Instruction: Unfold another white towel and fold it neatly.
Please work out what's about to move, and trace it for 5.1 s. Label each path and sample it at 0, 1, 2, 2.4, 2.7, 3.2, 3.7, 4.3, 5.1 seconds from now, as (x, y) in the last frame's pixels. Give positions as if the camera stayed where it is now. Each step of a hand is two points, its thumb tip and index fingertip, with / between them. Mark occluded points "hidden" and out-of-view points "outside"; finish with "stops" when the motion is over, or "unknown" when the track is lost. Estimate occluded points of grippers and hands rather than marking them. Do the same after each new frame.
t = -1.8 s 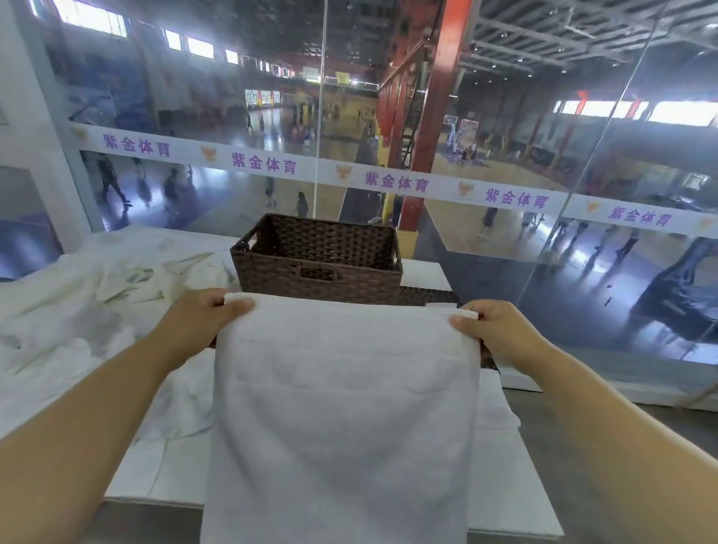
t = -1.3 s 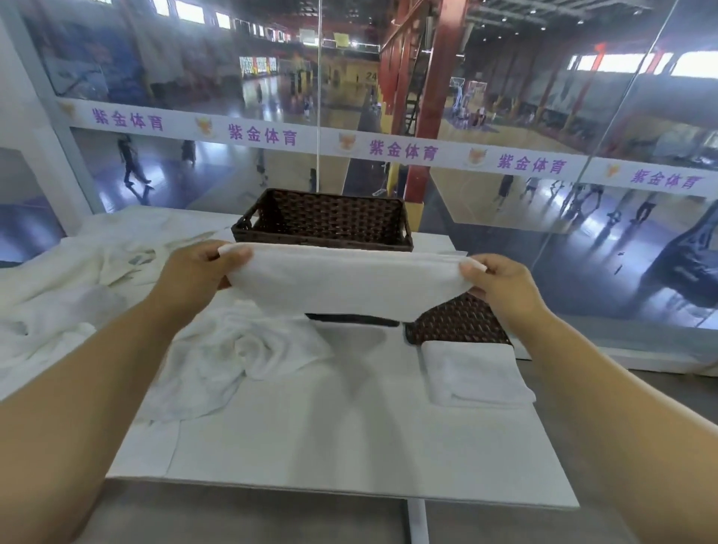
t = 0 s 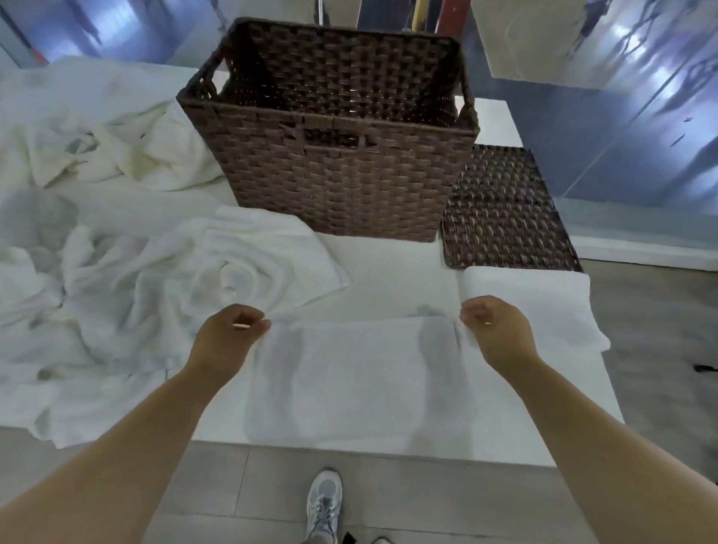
white towel: (359, 379) (376, 349) (395, 361) (399, 370) (415, 393) (406, 350) (403, 344) (400, 346) (548, 292)
left hand: (268, 320)/(264, 321) (306, 375)/(321, 352) (329, 461)/(365, 436) (349, 462)/(370, 441) (376, 441)/(373, 428) (381, 345)/(375, 331) (379, 315)/(358, 318) (379, 350)/(362, 349) (517, 289)/(496, 272)
right hand: (463, 314)/(460, 309) (425, 322)/(421, 288) (441, 496)/(425, 435) (464, 492)/(440, 455) (467, 439)/(456, 430) (453, 316)/(456, 329) (434, 317)/(453, 318) (427, 346)/(452, 339) (595, 296)/(605, 272)

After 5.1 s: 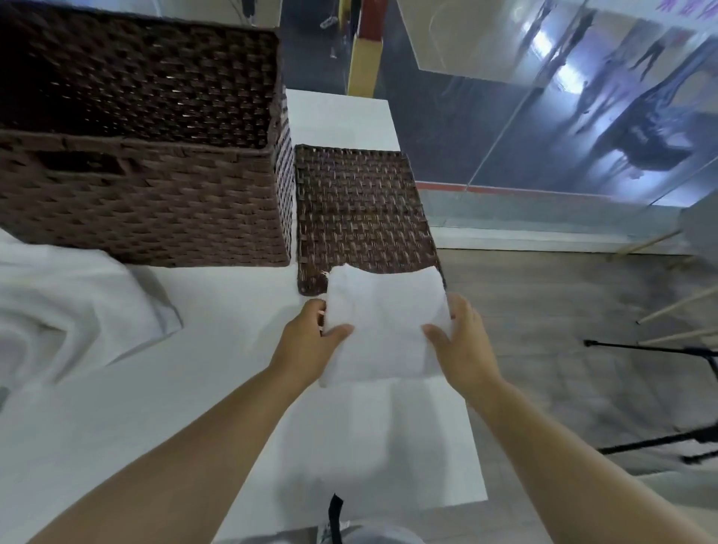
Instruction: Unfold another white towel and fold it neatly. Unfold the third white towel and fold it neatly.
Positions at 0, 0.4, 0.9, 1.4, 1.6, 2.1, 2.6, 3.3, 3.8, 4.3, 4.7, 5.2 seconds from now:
white towel: (73, 314) (73, 314) (73, 314) (73, 314) (73, 314) (108, 349) (138, 359) (164, 386) (157, 406) (139, 443) (58, 429) (44, 483)
left hand: (350, 324)/(334, 304) (354, 334)/(355, 320) (276, 348)/(275, 333) (1, 398)/(10, 372) outside (5, 426)/(30, 409) (40, 377)/(51, 347) (81, 383)/(78, 356) (69, 397)/(55, 420) outside outside outside
right hand: (430, 323)/(442, 295) (434, 345)/(410, 319) (367, 309)/(369, 290) (125, 365)/(141, 338) (76, 364)/(76, 309) (168, 372)/(171, 343) (128, 396)/(147, 360) (187, 395)/(241, 388) (218, 401)/(223, 397) (270, 375)/(259, 384) (210, 407)/(191, 386) (203, 422)/(192, 409)

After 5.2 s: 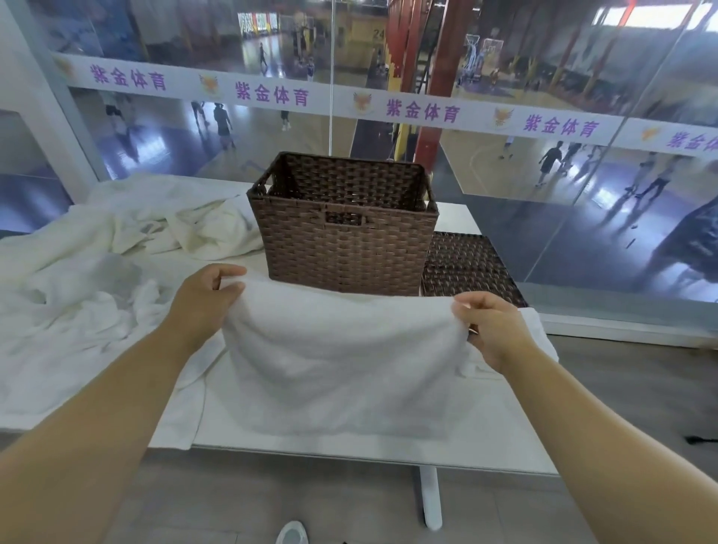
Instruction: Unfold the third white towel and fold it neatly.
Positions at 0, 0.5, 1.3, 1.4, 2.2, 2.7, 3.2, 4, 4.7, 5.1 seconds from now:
white towel: (346, 357) (361, 347) (363, 396) (353, 402) (342, 330) (346, 335) (348, 335) (346, 350) (349, 347) (354, 325)
left hand: (241, 283)/(247, 269) (263, 317)/(262, 282) (259, 286)/(254, 289) (262, 292)/(258, 297) (289, 282)/(287, 275) (286, 359)/(280, 352) (278, 373)/(267, 382) (267, 396)/(255, 401) (273, 392)/(256, 383) (291, 350)/(277, 336)
right hand: (451, 309)/(451, 298) (465, 313)/(469, 291) (470, 306)/(477, 309) (461, 312)/(466, 316) (407, 287)/(412, 283) (408, 370)/(412, 366) (417, 380)/(425, 387) (413, 416)/(426, 415) (420, 397)/(438, 393) (425, 351)/(431, 343)

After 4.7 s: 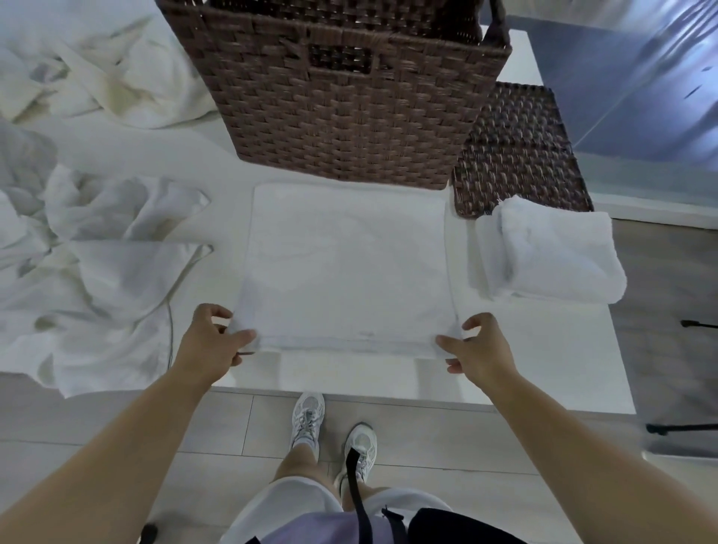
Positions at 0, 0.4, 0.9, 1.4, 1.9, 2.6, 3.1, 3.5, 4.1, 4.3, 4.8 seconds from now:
white towel: (350, 269) (357, 248) (367, 206) (340, 243) (344, 238) (344, 267) (345, 270) (342, 270) (341, 279) (341, 280) (340, 295)
left hand: (253, 329)/(231, 317) (267, 288)/(247, 265) (197, 134)/(184, 123) (177, 91)/(175, 83) (227, 268)/(219, 266) (249, 218)/(242, 216) (272, 275)/(281, 261) (292, 305)/(300, 303) (293, 354)/(302, 331) (292, 373)/(304, 337) (278, 396)/(292, 374)
right hand: (440, 335)/(463, 328) (457, 289)/(466, 278) (537, 164)/(575, 165) (522, 135)/(531, 137) (468, 288)/(477, 287) (444, 230)/(451, 225) (371, 285)/(381, 295) (389, 276)/(399, 243) (345, 346)/(361, 304) (344, 360)/(356, 318) (373, 433)/(364, 380)

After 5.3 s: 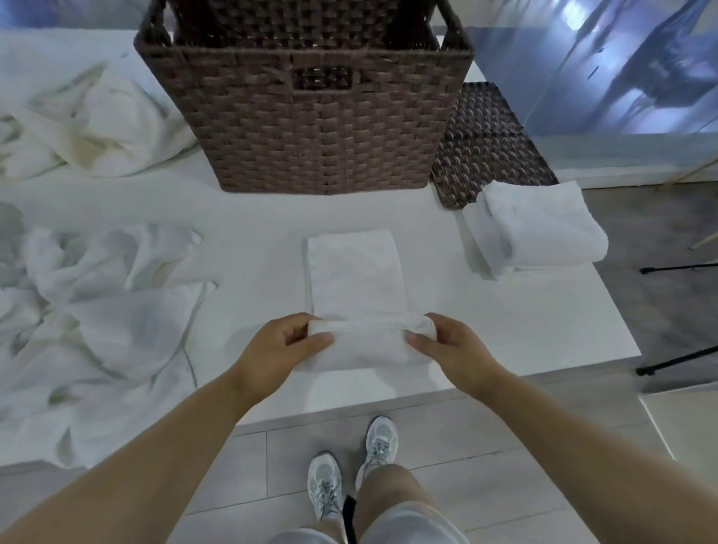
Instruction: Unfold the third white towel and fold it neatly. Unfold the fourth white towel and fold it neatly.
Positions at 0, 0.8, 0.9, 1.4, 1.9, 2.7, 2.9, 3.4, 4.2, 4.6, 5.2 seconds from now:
white towel: (361, 305) (358, 275) (358, 274) (354, 269) (356, 270) (448, 215) (523, 186) (539, 218) (563, 209) stops
white towel: (118, 320) (118, 320) (118, 320) (118, 320) (118, 320) (118, 320) (118, 320) (118, 320) (118, 320) (118, 320) (212, 315)
left hand: (331, 335)/(335, 338) (328, 245)/(312, 256) (330, 245)/(309, 254) (339, 256)/(333, 249) (326, 265)/(324, 247) (424, 215)/(426, 183) (510, 183)/(513, 151) (539, 202)/(522, 192) (291, 306)/(289, 315) (94, 376)/(74, 355) (164, 351)/(155, 329)
right hand: (406, 334)/(406, 337) (379, 226)/(392, 237) (378, 226)/(393, 237) (372, 265)/(367, 242) (395, 272)/(391, 244) (500, 215)/(494, 179) (585, 187)/(581, 151) (593, 214)/(579, 209) (379, 253)/(369, 239) (198, 323)/(188, 297) (241, 301)/(231, 275)

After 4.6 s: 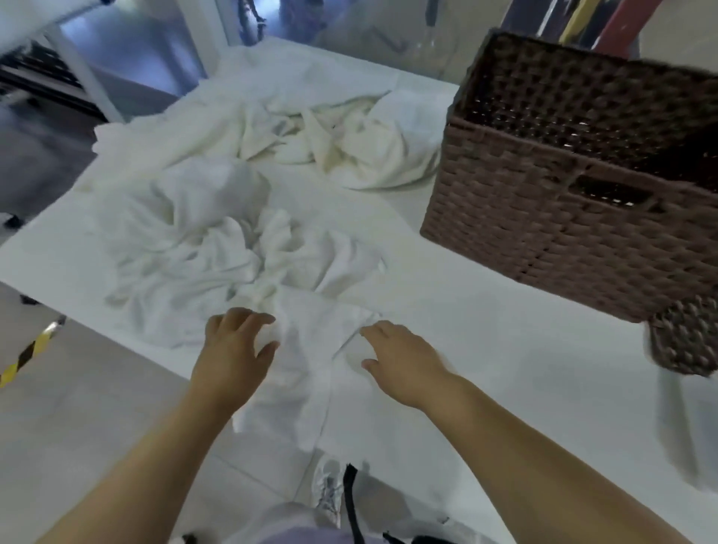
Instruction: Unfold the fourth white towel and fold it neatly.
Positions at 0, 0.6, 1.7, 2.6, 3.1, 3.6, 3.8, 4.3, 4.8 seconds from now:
white towel: (309, 320) (364, 343) (417, 363) (462, 366) (454, 369) (473, 361) (470, 340) (540, 349) (619, 406)
left hand: (271, 354)/(266, 328) (328, 365)/(321, 334) (383, 317)/(371, 326) (397, 354)/(407, 349) (382, 367)/(389, 329) (377, 279)/(360, 296) (354, 235)/(343, 260) (388, 200)/(385, 208) (442, 211)/(409, 182)
right hand: (363, 356)/(361, 324) (399, 349)/(398, 318) (524, 321)/(521, 320) (525, 418)/(531, 388) (487, 421)/(500, 440) (577, 370)/(599, 397) (613, 358)/(652, 389) outside outside

